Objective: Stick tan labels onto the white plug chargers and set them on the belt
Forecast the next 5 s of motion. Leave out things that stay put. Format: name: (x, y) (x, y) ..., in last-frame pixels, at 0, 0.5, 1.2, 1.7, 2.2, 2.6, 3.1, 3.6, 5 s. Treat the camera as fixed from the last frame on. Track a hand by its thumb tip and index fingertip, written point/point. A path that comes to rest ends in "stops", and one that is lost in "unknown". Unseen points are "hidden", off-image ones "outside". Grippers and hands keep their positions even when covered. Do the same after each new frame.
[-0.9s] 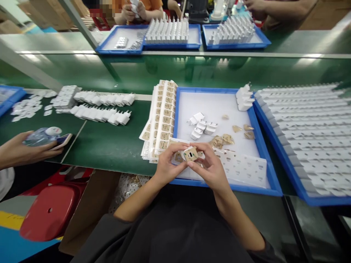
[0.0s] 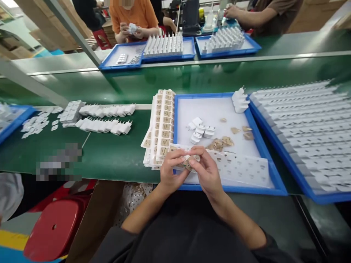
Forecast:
white plug charger: (190, 161) (188, 161) (190, 162) (185, 158) (135, 127) stops
white plug charger: (196, 137) (196, 137) (196, 137) (196, 137) (196, 137) (196, 137) (196, 137) (196, 137) (195, 157)
partly used clear label sheet: (220, 166) (220, 166) (220, 166) (220, 166) (220, 166) (215, 164) (215, 165) (215, 166) (212, 167)
left hand: (190, 165)/(185, 161) (190, 166)/(182, 160) (191, 167)/(186, 164) (187, 164)/(180, 155) (136, 133)/(134, 127) (133, 131)/(130, 127) (158, 133)/(156, 130) (198, 156)/(197, 148) (199, 166)/(193, 153)
right hand: (191, 159)/(189, 156) (193, 159)/(187, 154) (195, 160)/(190, 158) (197, 170)/(195, 171) (237, 146)/(235, 140) (210, 151)/(207, 148) (203, 152)/(201, 153) (201, 156)/(197, 155) (203, 173)/(203, 173)

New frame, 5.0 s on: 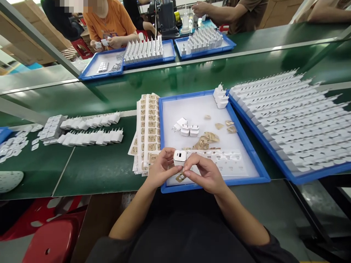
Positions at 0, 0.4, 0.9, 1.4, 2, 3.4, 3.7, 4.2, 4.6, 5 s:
white plug charger: (180, 157) (181, 160) (180, 161) (180, 161) (180, 162) (179, 164) (179, 162) (180, 163) (159, 153) (127, 135)
tan label: (180, 178) (186, 163) (183, 162) (182, 161) (181, 162) (181, 167) (181, 165) (182, 166) (197, 162) (204, 146)
left hand: (183, 166)/(178, 154) (183, 168)/(178, 156) (183, 167)/(178, 156) (183, 168)/(179, 156) (181, 167)/(179, 157) (180, 165)/(176, 166) (180, 165)/(174, 165) (181, 167)/(176, 164) (165, 157)/(155, 146) (129, 138)/(125, 134)
right hand: (185, 172)/(185, 172) (192, 157)/(193, 157) (189, 157)/(191, 157) (188, 157)/(190, 157) (185, 158)/(187, 157) (182, 159)/(180, 158) (183, 159)/(179, 157) (185, 157)/(183, 156) (201, 157)/(199, 157) (212, 145)/(210, 141)

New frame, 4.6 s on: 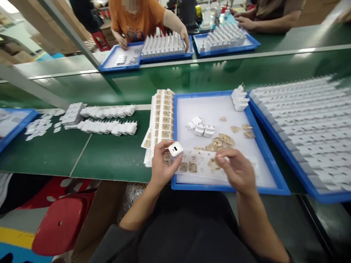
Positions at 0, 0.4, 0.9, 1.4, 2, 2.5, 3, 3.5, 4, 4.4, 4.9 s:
white plug charger: (175, 150) (143, 128) (139, 127) stops
tan label: (214, 164) (220, 149) (219, 151) hidden hidden hidden hidden hidden hidden hidden hidden
tan label: hidden hidden hidden hidden (196, 174) (200, 173) (210, 164) (209, 165) (207, 165) (209, 166) (211, 168)
partly used clear label sheet: (208, 165) (208, 165) (208, 165) (211, 168) (211, 170) (210, 165) (214, 164) stops
left hand: (180, 155)/(171, 143) (144, 132)/(140, 128) (141, 131)/(137, 128) (171, 145)/(171, 140) (188, 172)/(189, 159) (194, 167)/(193, 156) (192, 156)/(191, 142) (200, 134)/(205, 121) (164, 184)/(165, 179) (183, 159)/(188, 157) (197, 134)/(201, 127)
right hand: (220, 159)/(218, 159) (229, 149)/(226, 144) (223, 150)/(221, 147) (194, 155)/(192, 154) (196, 158)/(195, 161) (201, 166)/(197, 167) (219, 163)/(218, 165) (215, 162)/(214, 163) (213, 162)/(212, 163) (215, 163)/(215, 165) (217, 165)/(216, 167)

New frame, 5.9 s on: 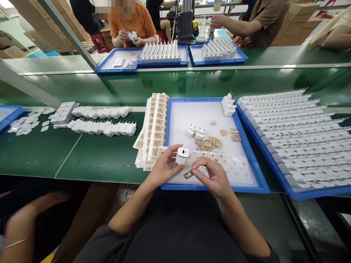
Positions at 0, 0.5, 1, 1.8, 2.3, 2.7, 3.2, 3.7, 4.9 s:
white plug charger: (182, 156) (183, 166) (182, 160) (182, 161) (182, 161) (182, 161) (184, 159) (187, 160) (168, 154)
tan label: (188, 175) (195, 181) (188, 161) (185, 161) (184, 162) (183, 162) (184, 161) (186, 165) (204, 156)
left hand: (185, 166)/(182, 146) (190, 178)/(185, 154) (182, 167)/(185, 152) (182, 167)/(186, 152) (182, 168)/(186, 153) (183, 167)/(186, 153) (182, 166)/(183, 154) (185, 168)/(186, 159) (169, 161)/(163, 145)
right hand: (194, 169)/(194, 170) (196, 171)/(197, 172) (193, 155)/(195, 155) (192, 156)/(193, 156) (188, 157)/(191, 156) (188, 158)/(189, 156) (186, 160)/(185, 153) (189, 158)/(188, 156) (209, 154)/(206, 153)

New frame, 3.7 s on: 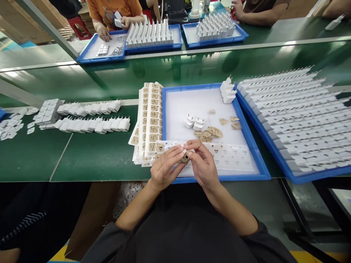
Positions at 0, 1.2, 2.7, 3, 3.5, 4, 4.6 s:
white plug charger: (186, 155) (166, 149) (83, 147) stops
white plug charger: (189, 123) (189, 123) (189, 123) (189, 123) (189, 123) (189, 124) (173, 146)
tan label: (185, 159) (204, 148) hidden hidden hidden hidden hidden
tan label: hidden hidden (161, 167) (161, 167) (165, 161) (172, 162) (181, 165)
left hand: (184, 162)/(185, 154) (167, 156)/(159, 140) (158, 152)/(159, 152) (161, 153)/(163, 155) (159, 146)/(160, 151) (184, 127)/(194, 115) (169, 153)/(168, 139)
right hand: (188, 152)/(186, 150) (209, 146)/(207, 145) (182, 146)/(177, 143) (167, 152)/(163, 151) (173, 163)/(171, 166) (190, 158)/(189, 159) (189, 161)/(188, 163)

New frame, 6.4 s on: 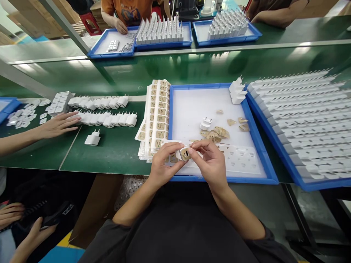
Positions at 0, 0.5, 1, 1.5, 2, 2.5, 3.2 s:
left hand: (184, 159)/(183, 147) (183, 159)/(182, 147) (184, 158)/(176, 150) (185, 156)/(182, 156) (185, 158)/(178, 152) (186, 159)/(180, 150) (184, 158)/(182, 158)
right hand: (190, 148)/(192, 149) (186, 149)/(189, 147) (189, 153)/(184, 147) (187, 152)/(187, 150) (186, 157)/(186, 147) (191, 156)/(187, 155) (187, 152)/(186, 152)

